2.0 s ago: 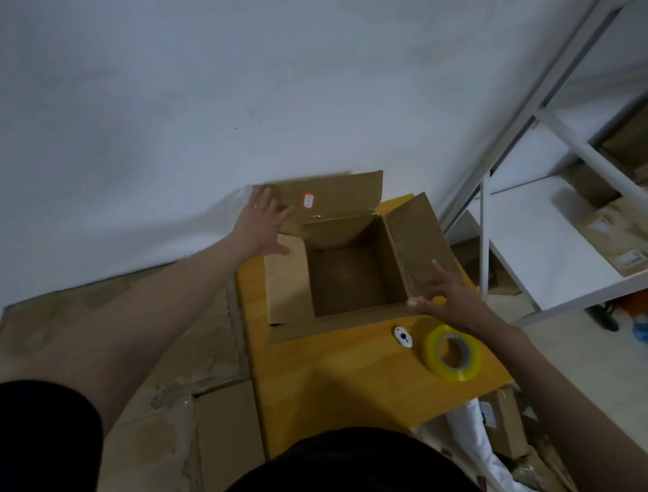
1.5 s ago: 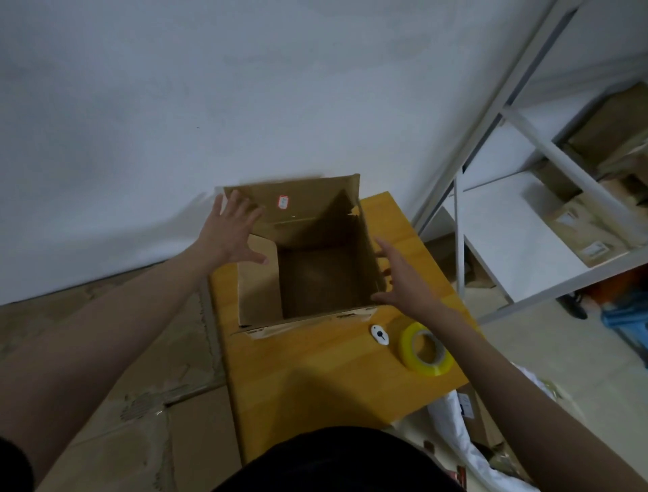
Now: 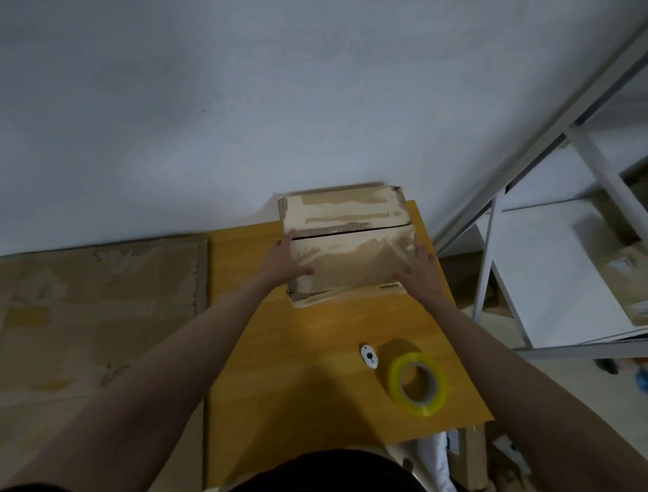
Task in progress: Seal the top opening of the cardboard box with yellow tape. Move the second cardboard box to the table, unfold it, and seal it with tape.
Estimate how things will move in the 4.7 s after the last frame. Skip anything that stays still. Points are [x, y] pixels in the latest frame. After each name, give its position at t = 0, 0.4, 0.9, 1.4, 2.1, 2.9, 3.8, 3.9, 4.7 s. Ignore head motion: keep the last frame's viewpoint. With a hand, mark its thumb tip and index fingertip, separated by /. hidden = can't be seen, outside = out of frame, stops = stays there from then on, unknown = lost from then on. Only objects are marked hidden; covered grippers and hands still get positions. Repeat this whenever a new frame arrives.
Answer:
small brown cardboard box: [347, 244] [353, 238] [358, 255] stops
large brown cardboard box: [101, 340] [101, 340] [101, 340] [101, 340] [35, 396] outside outside outside [41, 435]
left hand: [316, 268]/[294, 229] [294, 251]/[279, 216] [132, 327]/[106, 297] [36, 407]/[26, 377] [53, 409]/[49, 383] [79, 382]/[54, 330] outside outside outside
right hand: [396, 274]/[414, 243] [389, 245]/[396, 216] [238, 283]/[232, 248] [156, 369]/[160, 336] [180, 359]/[202, 343] [83, 339]/[79, 347] [125, 382]/[132, 375] [123, 360]/[122, 356] [253, 285]/[259, 280]

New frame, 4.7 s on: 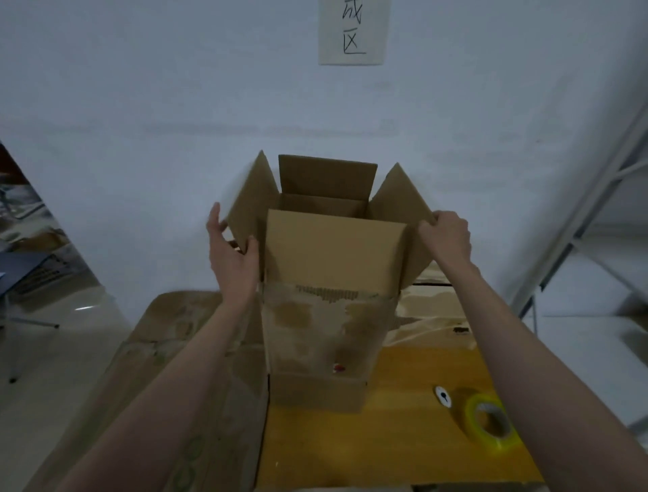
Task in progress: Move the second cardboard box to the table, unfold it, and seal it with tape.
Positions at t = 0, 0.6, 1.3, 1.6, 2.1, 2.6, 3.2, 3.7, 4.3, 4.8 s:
large brown cardboard box: [326, 284] [316, 285] [315, 284] [313, 283] [313, 287] [311, 293] [301, 299] [299, 310] [314, 355] [315, 355]
left hand: [250, 235]/[219, 205] [257, 215]/[237, 200] [268, 259]/[249, 199] [276, 228]/[250, 181] [280, 199]/[257, 152] [279, 233]/[267, 205] [273, 262]/[261, 223] [272, 297]/[262, 247] [281, 319]/[272, 270] [285, 324]/[279, 280]
right hand: [426, 225]/[423, 231] [410, 222]/[419, 234] [352, 259]/[360, 244] [350, 252]/[356, 237] [351, 242]/[353, 240] [348, 241]/[349, 245] [372, 249]/[380, 225] [377, 276]/[398, 237] [398, 282]/[405, 251] [381, 270]/[392, 243]

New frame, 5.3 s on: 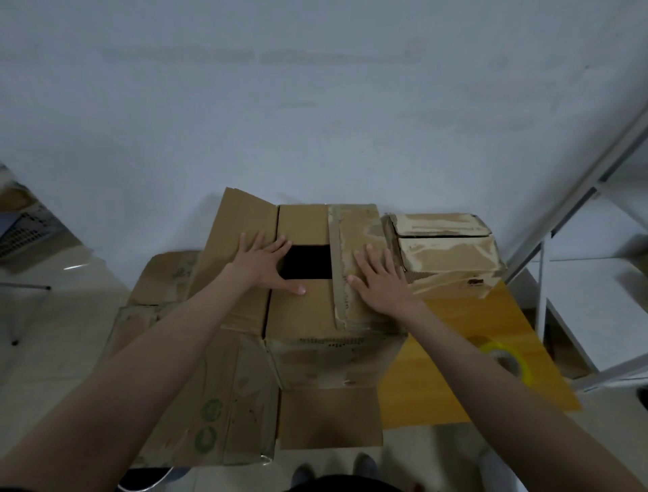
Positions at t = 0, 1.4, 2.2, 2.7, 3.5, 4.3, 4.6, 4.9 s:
yellow tape roll: [505, 363] [505, 363] [505, 363] [507, 362] [515, 295] [361, 226] [360, 232] [371, 258]
left hand: [306, 290]/[290, 238] [336, 275]/[326, 247] [526, 316]/[522, 289] [480, 341]/[473, 324] [498, 251]/[511, 240] [340, 191]/[340, 192] [327, 182]/[325, 191] [341, 188]/[334, 203]
right hand: [349, 277]/[355, 252] [350, 274]/[359, 252] [571, 339]/[581, 316] [502, 378]/[509, 365] [515, 321]/[522, 302] [376, 251]/[373, 236] [375, 237]/[365, 238] [383, 237]/[371, 244]

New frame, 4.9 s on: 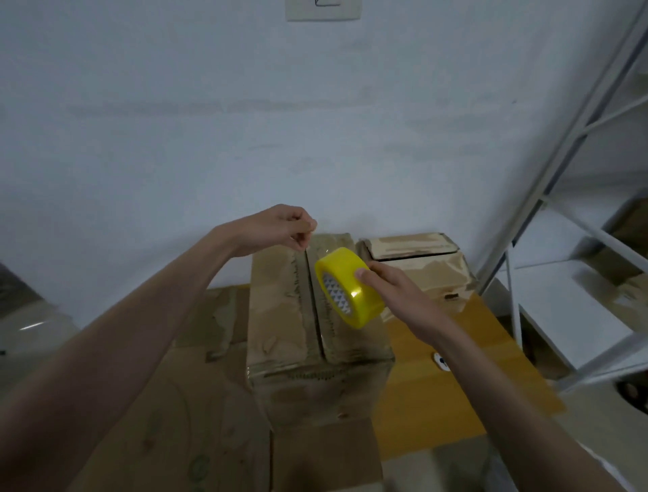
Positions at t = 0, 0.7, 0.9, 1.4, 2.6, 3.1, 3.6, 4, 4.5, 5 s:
yellow tape roll: [349, 287] [329, 283] [327, 274] [316, 272] [313, 269] [306, 253] [313, 287] [312, 288] [313, 285] [318, 323]
left hand: [314, 224]/[309, 238] [296, 249]/[302, 235] [294, 238]/[296, 227] [294, 220]/[294, 211] [299, 236]/[300, 237] [306, 240]/[306, 234] [299, 237]/[307, 236] [294, 261]/[308, 246] [295, 282]/[310, 263] [296, 287]/[314, 266]
right hand: [359, 267]/[348, 275] [331, 266]/[327, 271] [323, 258]/[324, 262] [299, 248]/[314, 235] [295, 240]/[313, 236] [297, 266]/[305, 260] [302, 262]/[312, 275] [301, 278]/[313, 278] [302, 303]/[323, 287] [305, 301]/[334, 317]

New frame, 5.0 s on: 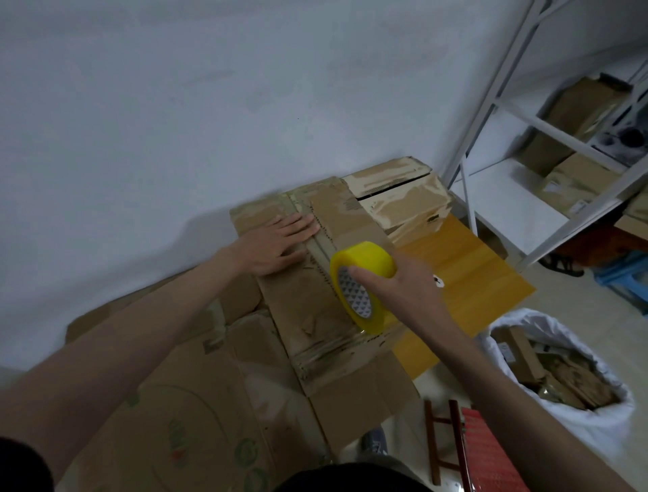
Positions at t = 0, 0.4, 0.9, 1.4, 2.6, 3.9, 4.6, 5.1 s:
yellow tape roll: [363, 287] [360, 286] [369, 273] [389, 303] [424, 383] [392, 367] stops
small white box cutter: [438, 281] [438, 281] [438, 281] [438, 281] [438, 281] [439, 279] [428, 301] [455, 269]
left hand: [306, 251]/[316, 222] [324, 297]/[332, 246] [333, 285]/[337, 237] [339, 297]/[344, 242] [364, 332]/[376, 281] [377, 280]/[369, 268] [377, 281]/[373, 268] [376, 321]/[369, 307]
right hand: [349, 268]/[375, 275] [346, 285]/[365, 266] [366, 292]/[388, 257] [376, 295]/[395, 276] [420, 406]/[437, 374] [452, 294]/[443, 283] [435, 301]/[429, 300] [463, 268]/[455, 258]

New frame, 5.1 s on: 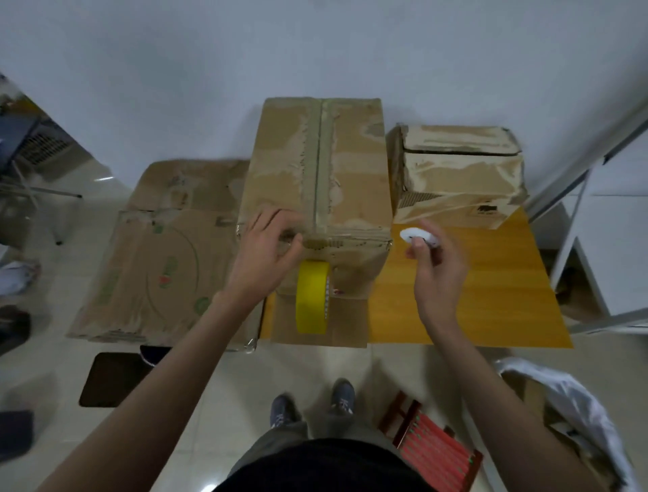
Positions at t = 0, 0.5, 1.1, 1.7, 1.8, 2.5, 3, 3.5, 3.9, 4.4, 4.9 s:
yellow tape roll: [313, 297] [314, 297] [315, 304] [314, 304] [313, 304] [313, 305] [316, 304] [325, 329] [342, 315] [385, 305] [423, 299]
small white box cutter: [418, 237] [325, 258] [307, 261] [397, 298] [400, 308] [410, 317] [410, 317] [410, 317] [410, 317] hidden hidden
left hand: [297, 236]/[301, 223] [312, 286]/[297, 271] [310, 290]/[295, 273] [310, 286]/[296, 270] [311, 285]/[297, 269] [314, 287]/[299, 267] [315, 286]/[298, 262] [318, 293]/[305, 282] [331, 284]/[331, 285] [388, 275]/[385, 280] [430, 255]/[430, 261]
right hand: [421, 236]/[419, 224] [333, 258]/[324, 249] [317, 261]/[311, 254] [398, 297]/[405, 290] [403, 307]/[406, 303] [359, 286]/[354, 295] [314, 267]/[315, 267] [321, 288]/[321, 290] [334, 302]/[351, 278] [393, 289]/[398, 291] [432, 291]/[442, 288]

